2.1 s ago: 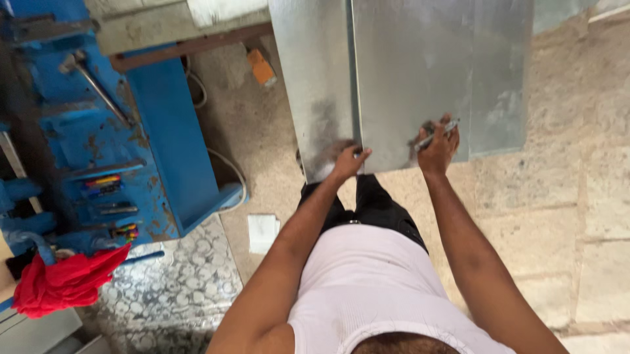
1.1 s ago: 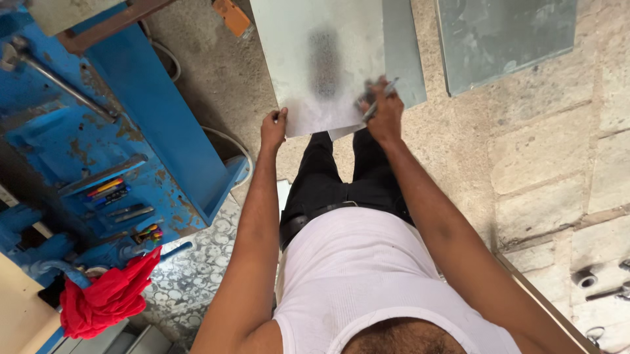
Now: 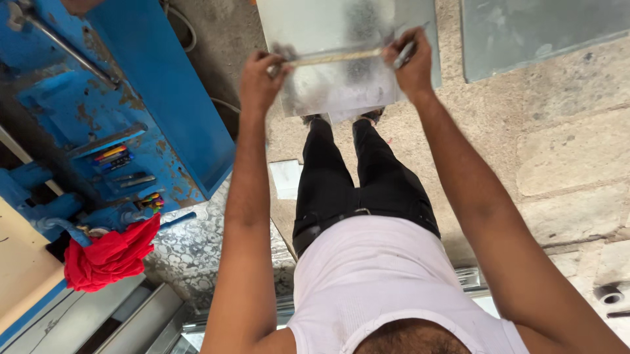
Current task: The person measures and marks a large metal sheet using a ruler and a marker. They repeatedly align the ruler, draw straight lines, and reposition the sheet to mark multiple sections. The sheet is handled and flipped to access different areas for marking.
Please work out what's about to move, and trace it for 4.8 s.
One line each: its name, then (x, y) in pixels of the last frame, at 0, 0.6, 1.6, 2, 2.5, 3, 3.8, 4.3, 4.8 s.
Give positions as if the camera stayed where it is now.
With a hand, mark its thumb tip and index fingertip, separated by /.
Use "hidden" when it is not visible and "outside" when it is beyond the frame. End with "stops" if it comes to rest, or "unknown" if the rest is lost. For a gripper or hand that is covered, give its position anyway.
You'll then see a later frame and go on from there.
grey marker pen: (407, 52) (426, 44) (330, 70) (310, 67) (309, 68) (310, 70) (310, 71) (320, 73) (395, 92)
small tape measure: (275, 69) (273, 50) (263, 52) (265, 54) (264, 55) (267, 57) (266, 58) (268, 59) (272, 76)
left hand: (290, 69)/(286, 62) (283, 48)/(276, 40) (279, 51)/(270, 47) (280, 54)/(271, 48) (281, 55)/(272, 48) (283, 56)/(273, 50) (282, 56)/(273, 52) (286, 56)/(275, 52) (279, 70)/(274, 67)
right hand: (385, 51)/(397, 43) (440, 29)/(432, 34) (317, 57)/(316, 45) (295, 57)/(298, 52) (294, 57)/(298, 52) (295, 58)/(299, 53) (294, 61)/(298, 56) (302, 65)/(305, 62) (390, 78)/(398, 72)

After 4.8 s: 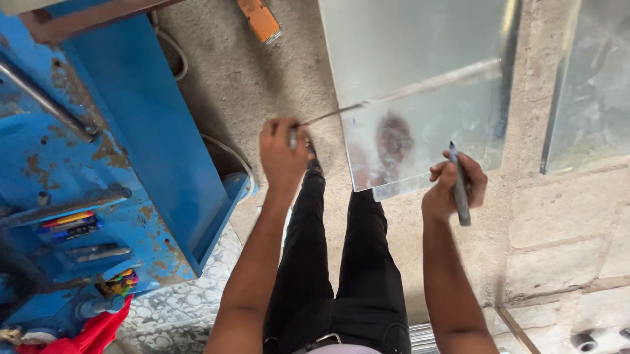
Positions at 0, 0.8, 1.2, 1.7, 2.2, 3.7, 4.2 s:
grey marker pen: (459, 184) (417, 201) (413, 183) (489, 103) (482, 89) (490, 89) (431, 156)
small tape measure: (293, 137) (352, 192) (379, 196) (258, 131) (269, 123) (274, 135) hidden
left hand: (303, 130)/(296, 126) (378, 205)/(342, 162) (405, 223)/(380, 168) (270, 126)/(260, 121) (282, 115)/(273, 112) (287, 126)/(278, 121) (288, 151)/(290, 148)
right hand: (454, 166)/(463, 159) (391, 186)/(396, 173) (386, 199)/(392, 179) (461, 88)/(474, 87) (461, 73)/(473, 73) (477, 66)/(486, 66) (410, 140)/(416, 137)

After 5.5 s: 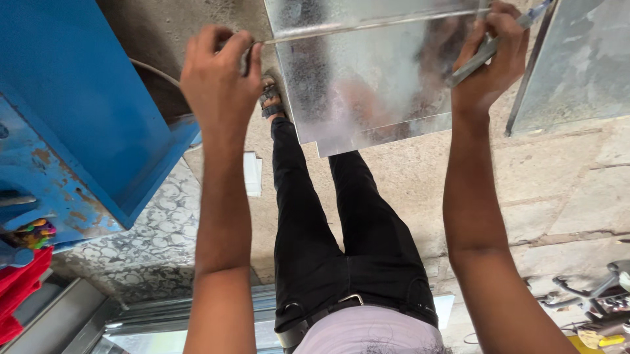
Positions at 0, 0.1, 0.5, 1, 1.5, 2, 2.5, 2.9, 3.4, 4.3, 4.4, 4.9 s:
grey marker pen: (492, 47) (484, 43) (482, 40) (373, 97) (356, 84) (339, 69) (339, 69) (338, 75) (384, 125) (395, 87) (406, 78) outside
small tape measure: (247, 59) (247, 58) (247, 59) (243, 51) (244, 53) (242, 51) (243, 51) (240, 52) (210, 69) (270, 99) (273, 94) (331, 78)
plain galvanized metal sheet: (374, 64) (374, 64) (374, 64) (374, 64) (374, 64) (374, 64) (374, 64) (374, 64) (374, 64) (361, 17) outside outside
plain galvanized metal sheet: (581, 64) (581, 64) (581, 64) (581, 64) (581, 64) (581, 64) (581, 64) (581, 64) (581, 64) (581, 64) (581, 64) outside
left hand: (257, 48)/(249, 44) (259, 45)/(250, 41) (258, 52)/(247, 44) (268, 51)/(257, 46) (270, 53)/(257, 47) (268, 50)/(255, 41) (268, 51)/(256, 40) (267, 50)/(254, 40) (226, 57)/(183, 29) (284, 108)/(281, 100) (286, 101)/(279, 93) (339, 79)/(329, 64)
right hand: (484, 21)/(491, 19) (484, 15)/(486, 11) (475, 16)/(487, 6) (363, 82)/(353, 55) (331, 65)/(331, 55) (307, 53)/(310, 44) (307, 53)/(312, 45) (309, 61)/(312, 55) (366, 109)/(373, 93) (382, 68)/(389, 59) (392, 67)/(398, 56) outside

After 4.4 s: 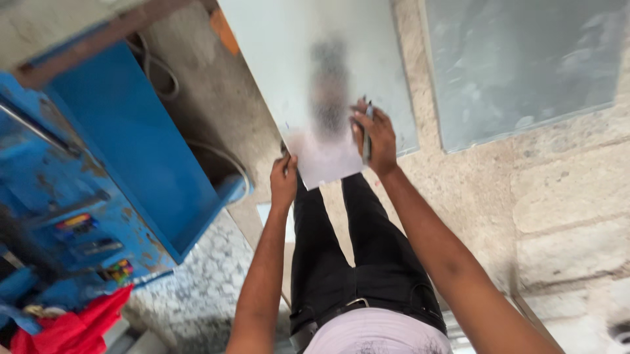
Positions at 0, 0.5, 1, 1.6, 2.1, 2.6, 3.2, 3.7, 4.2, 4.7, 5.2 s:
grey marker pen: (367, 132) (550, 75) (549, 74) (471, 104) (360, 161) (382, 148) (371, 141) (383, 69) (405, 69) (420, 65) (396, 85)
small tape measure: (285, 155) (315, 139) (430, 105) (380, 131) (283, 176) (260, 156) (275, 141) (239, 106) (234, 101) (229, 99) (223, 98)
plain galvanized metal sheet: (320, 87) (324, 3) (324, 3) (324, 3) hidden hidden hidden hidden hidden hidden hidden
plain galvanized metal sheet: (527, 64) outside outside (472, 14) (307, 65) (303, 101) stops
left hand: (294, 158)/(290, 154) (320, 139)/(313, 130) (456, 105)/(430, 104) (401, 130)/(390, 127) (295, 172)/(288, 163) (270, 154)/(254, 142) (289, 148)/(283, 134) (246, 101)/(239, 98) (240, 93)/(233, 89) stops
right hand: (356, 126)/(357, 119) (526, 58)/(560, 43) (527, 65)/(552, 54) (455, 99)/(463, 92) (343, 164)/(351, 146) (362, 146)/(371, 135) (346, 139)/(359, 128) (377, 57)/(378, 56) (414, 52)/(414, 58) (430, 60)/(426, 62) (387, 72)/(393, 65)

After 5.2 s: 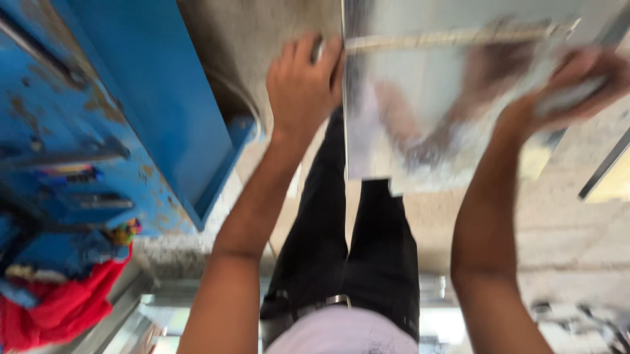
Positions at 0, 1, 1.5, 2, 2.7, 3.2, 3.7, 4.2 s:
grey marker pen: (569, 96) (386, 95) (388, 96) (390, 95) (390, 95) (397, 106) (392, 155) (509, 174)
small tape measure: (319, 50) (320, 59) (323, 59) (323, 58) (323, 58) (319, 58) (312, 68) hidden
left hand: (342, 54)/(337, 39) (337, 66)/(332, 47) (339, 66)/(334, 47) (340, 64)/(335, 45) (340, 65)/(334, 44) (338, 60)/(334, 44) (332, 57)/(325, 44) (306, 102)/(312, 103)
right hand: (573, 75)/(573, 62) (360, 75)/(370, 67) (362, 75)/(371, 70) (365, 72)/(374, 69) (366, 75)/(372, 72) (370, 88)/(375, 86) (364, 130)/(366, 123) (508, 150)/(515, 134)

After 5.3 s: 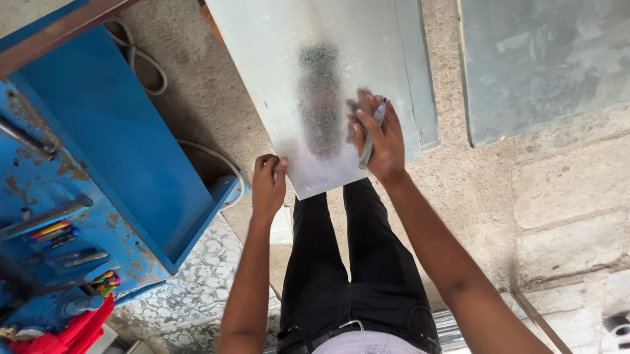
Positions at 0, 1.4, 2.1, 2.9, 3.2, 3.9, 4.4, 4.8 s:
grey marker pen: (372, 134) (623, 37) (583, 37) (404, 117) (394, 119) (350, 116) (341, 164) (395, 64)
small tape measure: (277, 167) (385, 117) (425, 101) (295, 149) (290, 149) (262, 162) (313, 171) (230, 107)
plain galvanized metal sheet: (315, 88) outside outside hidden hidden hidden hidden hidden
metal sheet stamped AM/NS INDIA: (544, 61) outside outside (378, 14) (362, 26) (305, 86) (297, 115) (297, 115)
left hand: (281, 161)/(278, 161) (397, 122)/(380, 100) (452, 99)/(433, 106) (314, 144)/(308, 144) (309, 144)/(301, 144) (277, 155)/(274, 158) (325, 174)/(293, 140) (243, 104)/(238, 93)
right hand: (356, 125)/(358, 111) (605, 21)/outside (581, 16)/(591, 10) (386, 114)/(390, 100) (376, 116)/(382, 101) (332, 120)/(337, 105) (315, 168)/(316, 151) (375, 49)/(382, 41)

